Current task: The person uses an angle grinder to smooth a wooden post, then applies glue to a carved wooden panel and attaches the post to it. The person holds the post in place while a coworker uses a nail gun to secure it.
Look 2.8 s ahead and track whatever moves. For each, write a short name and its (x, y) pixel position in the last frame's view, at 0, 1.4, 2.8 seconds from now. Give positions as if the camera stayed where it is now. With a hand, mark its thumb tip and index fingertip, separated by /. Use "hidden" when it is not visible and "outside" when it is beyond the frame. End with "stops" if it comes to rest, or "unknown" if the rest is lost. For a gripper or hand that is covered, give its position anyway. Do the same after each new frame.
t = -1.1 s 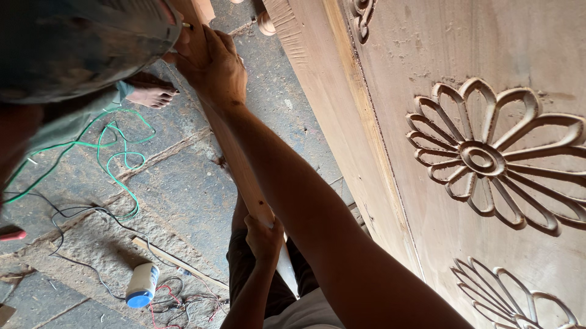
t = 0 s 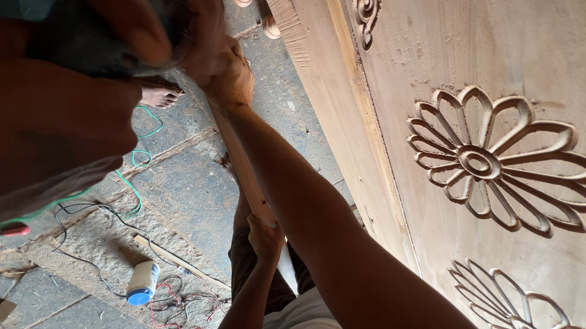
right hand: (180, 61)/(208, 28) (177, 61)/(206, 17) (179, 63)/(214, 16)

